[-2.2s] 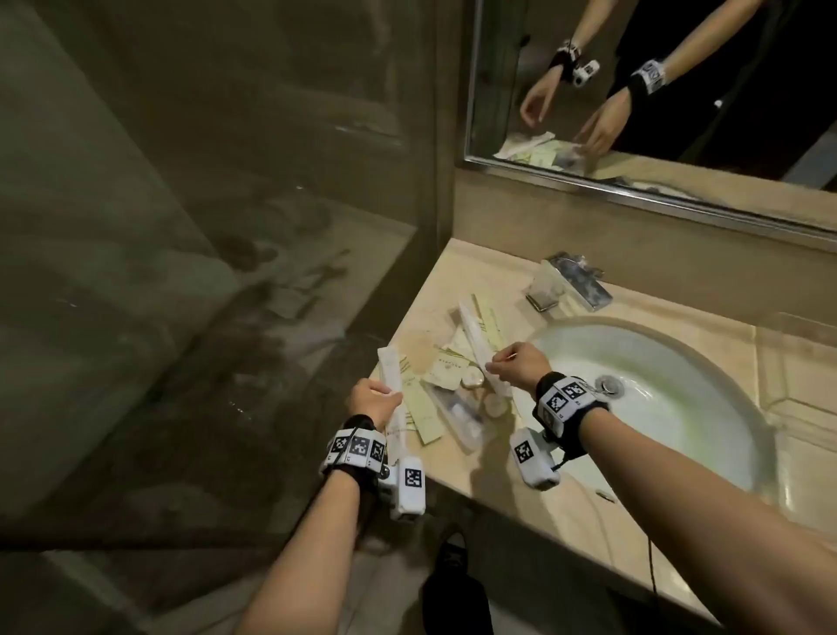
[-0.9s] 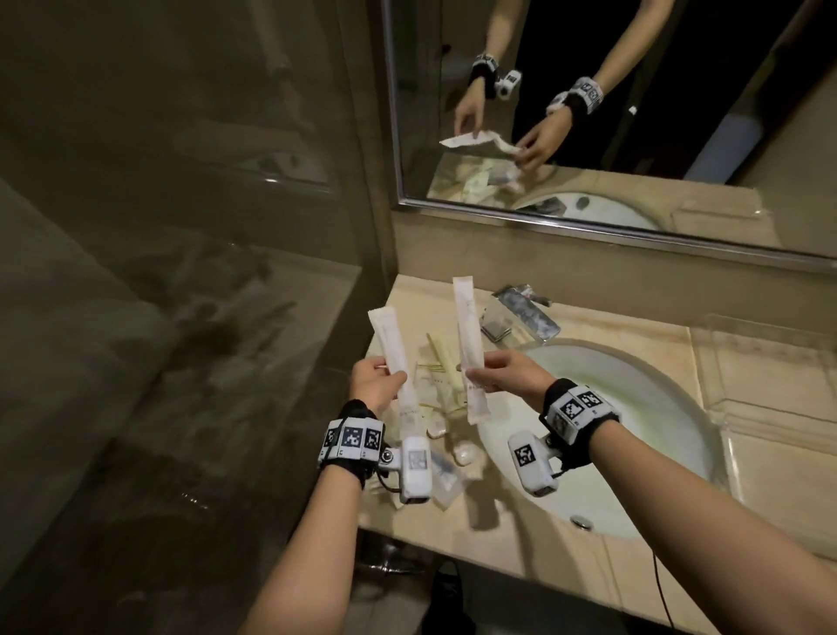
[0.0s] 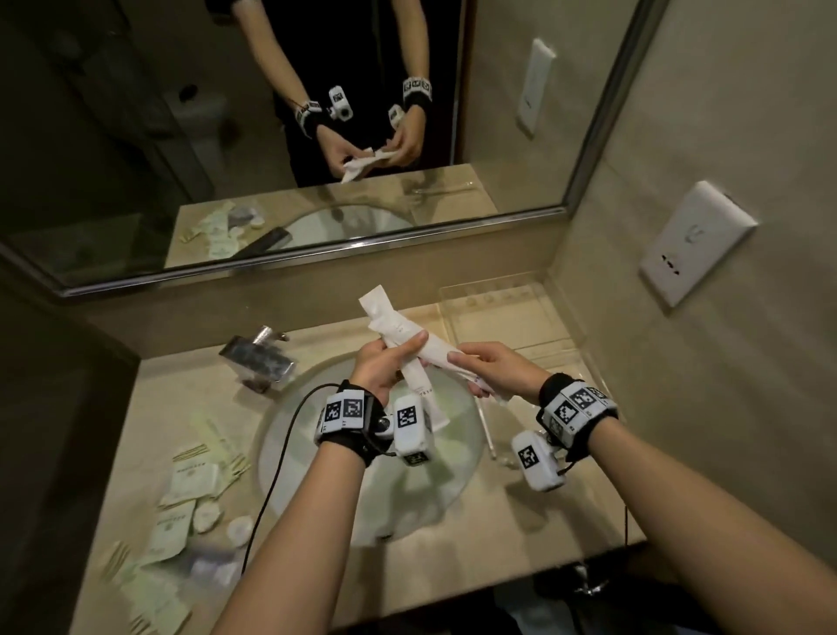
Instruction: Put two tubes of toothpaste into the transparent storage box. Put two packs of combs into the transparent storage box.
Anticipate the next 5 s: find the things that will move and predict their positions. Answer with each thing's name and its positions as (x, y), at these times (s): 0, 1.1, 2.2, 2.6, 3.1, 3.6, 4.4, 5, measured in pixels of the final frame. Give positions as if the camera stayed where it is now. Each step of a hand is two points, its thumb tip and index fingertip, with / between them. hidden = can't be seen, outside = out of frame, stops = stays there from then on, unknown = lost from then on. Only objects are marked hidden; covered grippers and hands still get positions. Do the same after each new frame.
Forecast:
long white packet: (409, 365) (442, 392) (517, 389) (539, 424) (544, 430) stops
long white packet: (438, 352) (529, 433) (537, 432) hidden hidden hidden hidden hidden
left hand: (427, 338)/(422, 339) (438, 377)/(441, 380) (488, 381)/(482, 381) (504, 426)/(504, 420) (513, 437)/(507, 422) (503, 438)/(508, 430) (348, 441)/(348, 438) (157, 587)/(154, 584)
right hand: (447, 356)/(443, 368) (555, 423)/(541, 416) (550, 402)/(549, 398) (573, 413)/(569, 408) (578, 420)/(569, 409) (576, 423)/(568, 418) (404, 382)/(402, 382) (218, 502)/(221, 500)

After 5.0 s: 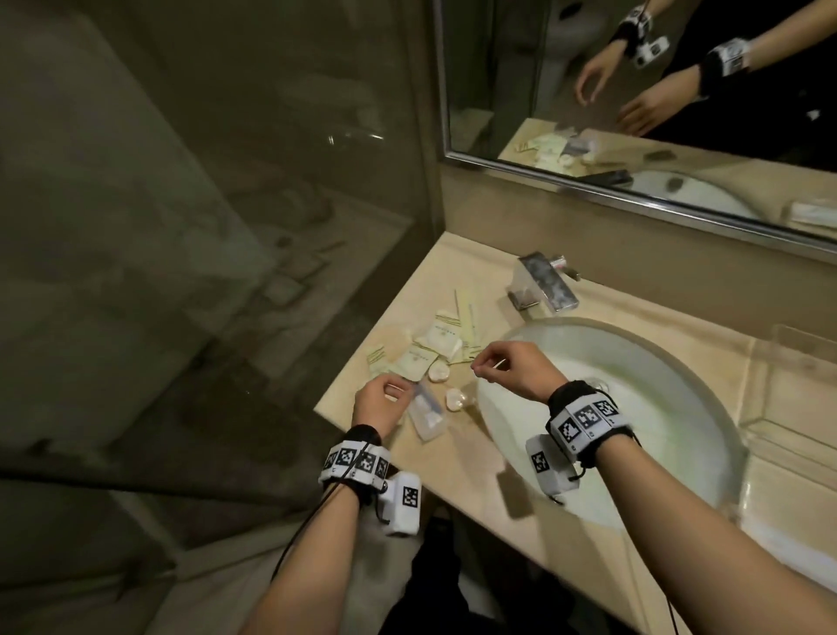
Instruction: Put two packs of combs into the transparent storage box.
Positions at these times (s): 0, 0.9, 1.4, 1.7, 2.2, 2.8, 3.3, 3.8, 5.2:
pale yellow striped sachet: (415, 363) (414, 359) (402, 344) (419, 304) (635, 327) (736, 442) (716, 441) (750, 446) (782, 519)
pale yellow striped sachet: (442, 338) (435, 329) (432, 325) (462, 283) (718, 350) (823, 512) (782, 510) (798, 517) hidden
left hand: (409, 394)/(408, 390) (403, 365)/(391, 356) (386, 345)/(382, 343) (394, 314)/(390, 309) (631, 332)/(623, 324) (751, 451)/(738, 437) (742, 449)/(716, 421) (766, 443)/(755, 432) (789, 492)/(801, 479)
right hand: (477, 371)/(477, 371) (440, 354)/(437, 321) (446, 322)/(436, 308) (480, 278)/(470, 273) (747, 353)/(750, 357) outside (818, 517)/outside (828, 512)/outside (835, 523)/outside

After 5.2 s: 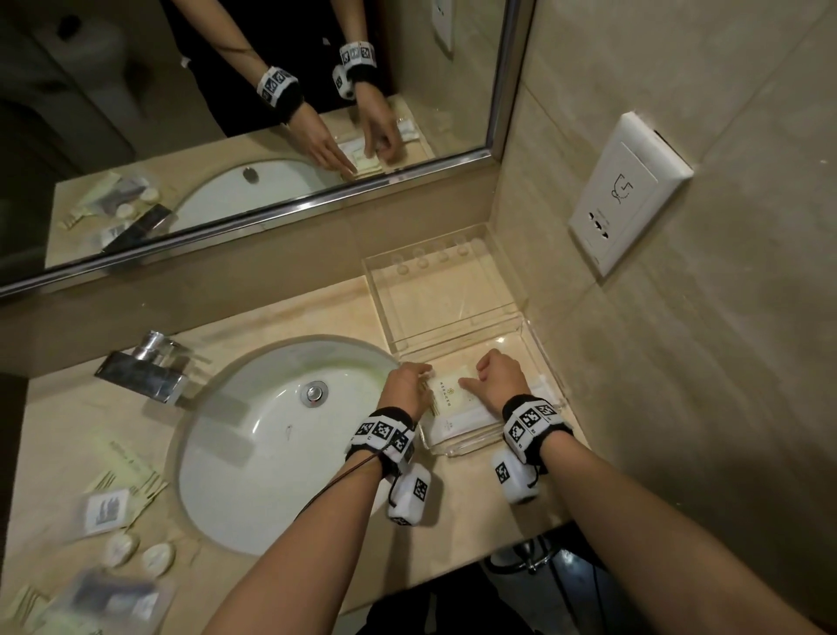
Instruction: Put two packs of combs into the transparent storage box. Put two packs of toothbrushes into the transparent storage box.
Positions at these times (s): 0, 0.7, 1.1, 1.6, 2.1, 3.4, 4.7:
long yellow striped packet: (33, 611) (33, 611) (33, 611) (33, 611) outside outside (243, 392)
long yellow striped packet: (132, 470) (132, 470) (132, 470) (132, 470) (118, 456) (130, 457) (364, 359)
left hand: (426, 387)/(429, 368) (166, 539)/(173, 530) outside outside outside (19, 621)/(7, 633) (288, 394)/(284, 371)
right hand: (459, 381)/(480, 370) (238, 444)/(244, 438) (101, 539)/(112, 530) (92, 543)/(97, 528) (118, 504)/(137, 467) (142, 479)/(148, 471) (347, 376)/(355, 360)

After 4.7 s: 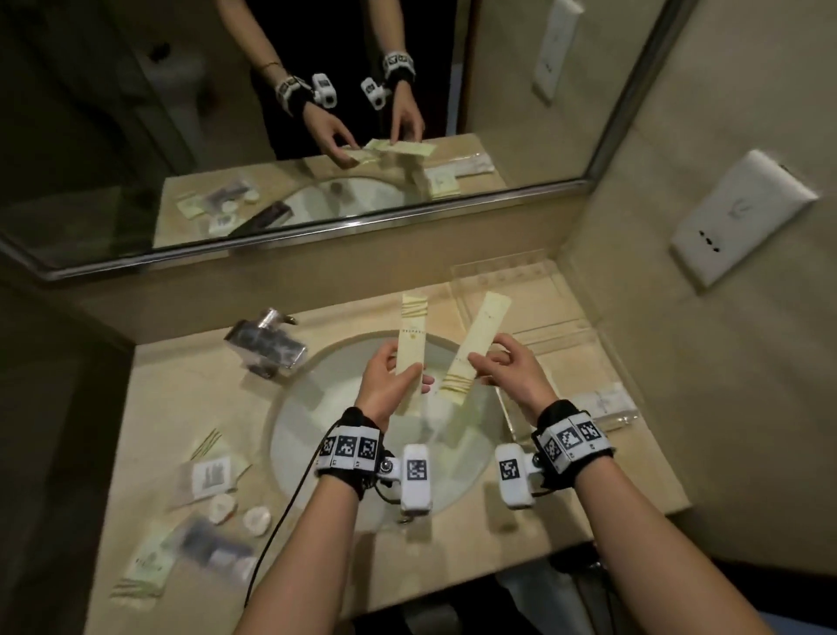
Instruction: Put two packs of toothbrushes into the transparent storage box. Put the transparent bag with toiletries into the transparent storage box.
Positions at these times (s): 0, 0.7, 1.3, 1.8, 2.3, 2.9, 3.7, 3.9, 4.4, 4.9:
long yellow striped packet: (411, 351) (473, 367) (469, 358) (483, 357) (520, 336) (538, 365) stops
long yellow striped packet: (476, 347) (544, 362) (534, 365) (534, 367) hidden hidden hidden hidden hidden hidden
left hand: (419, 367)/(412, 348) (486, 375)/(478, 364) (480, 362)/(474, 352) (493, 354)/(488, 351) (520, 326)/(511, 327) (507, 361)/(508, 355) (499, 365)/(506, 364) (443, 376)/(448, 376) (279, 474)/(286, 469) (162, 541)/(160, 537)
right hand: (472, 356)/(475, 345) (545, 367)/(547, 376) (542, 363)/(550, 375) (549, 366)/(544, 361) (550, 349)/(550, 342) (562, 356)/(567, 364) (561, 338)/(571, 341) (506, 336)/(512, 337) (351, 390)/(354, 389) (234, 444)/(245, 440)

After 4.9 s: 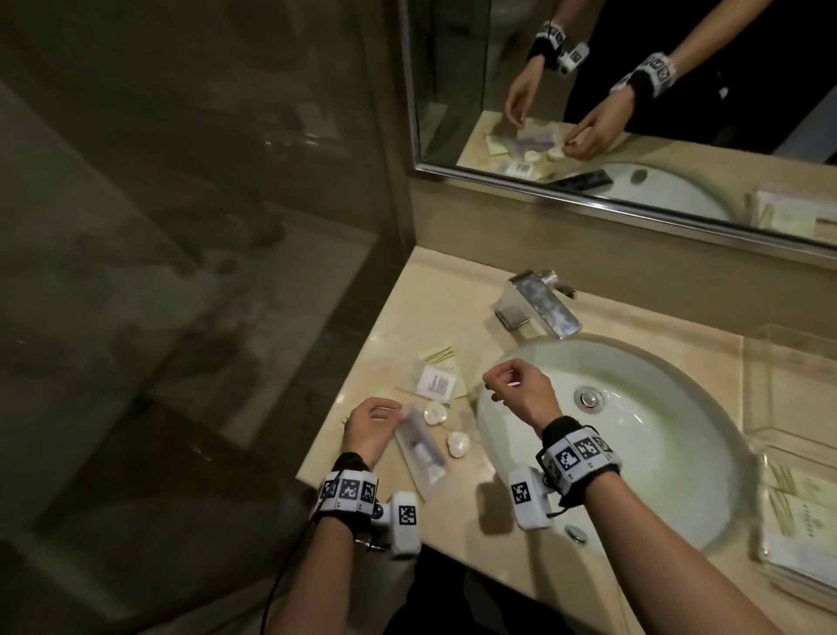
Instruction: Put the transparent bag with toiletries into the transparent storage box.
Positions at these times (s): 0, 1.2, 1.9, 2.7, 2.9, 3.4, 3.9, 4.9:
clear bag with razor: (421, 450) (413, 444) (400, 374) outside outside outside outside outside
small clear bag with white box: (435, 384) (431, 383) (479, 354) outside outside outside outside outside
left hand: (402, 415)/(401, 410) (405, 409)/(391, 408) (393, 342)/(385, 342) (680, 371)/(683, 365) (777, 423)/(755, 415) outside/(828, 491) outside outside
right hand: (486, 376)/(492, 378) (427, 383)/(448, 366) (482, 348)/(480, 340) (832, 421)/(781, 438) outside outside outside outside

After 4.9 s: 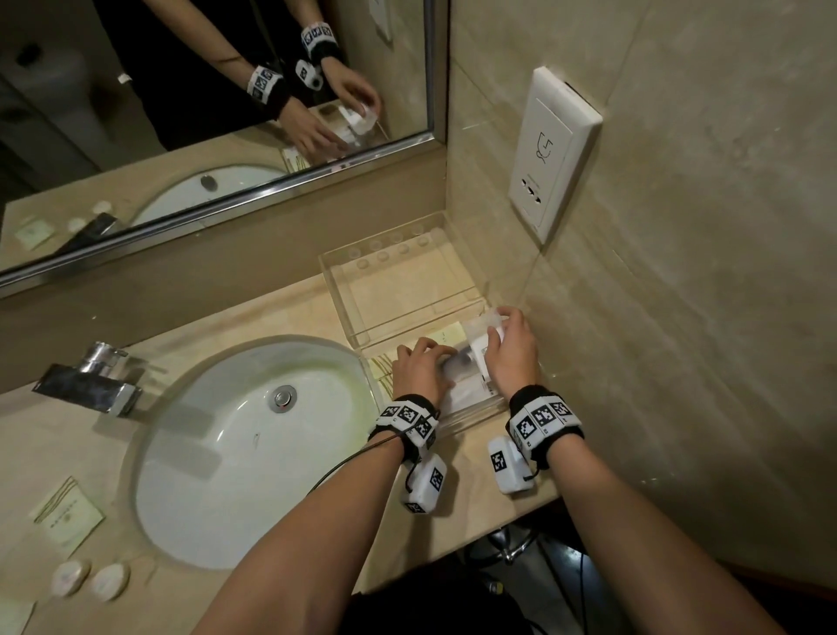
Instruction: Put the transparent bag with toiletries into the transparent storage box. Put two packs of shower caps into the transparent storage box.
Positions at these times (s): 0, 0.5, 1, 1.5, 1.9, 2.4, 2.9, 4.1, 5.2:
clear bag with razor: (459, 369) (439, 378) stops
small clear bag with white box: (485, 344) (470, 352) (459, 345) (462, 359) (455, 361) (460, 361) (494, 352) stops
pale yellow shower cap sachet: (13, 618) (13, 618) (13, 618) (13, 618) (13, 618) (13, 618) (13, 618) (21, 619) (98, 418)
pale yellow shower cap sachet: (68, 516) (68, 516) (68, 516) (68, 516) (68, 516) (68, 516) (68, 516) (72, 510) (187, 406)
left hand: (453, 376)/(452, 349) (443, 344)/(436, 345) (452, 360)/(447, 352) (432, 385)/(427, 364) (438, 388)/(430, 359) (432, 388)/(429, 362) (369, 377)/(364, 368) outside (54, 444)/(42, 434)
right hand: (494, 328)/(499, 312) (481, 328)/(485, 325) (457, 324)/(470, 328) (474, 356)/(497, 328) (443, 369)/(453, 340) (449, 369)/(464, 346) (412, 356)/(419, 342) (42, 548)/(79, 501) (185, 384)/(193, 385)

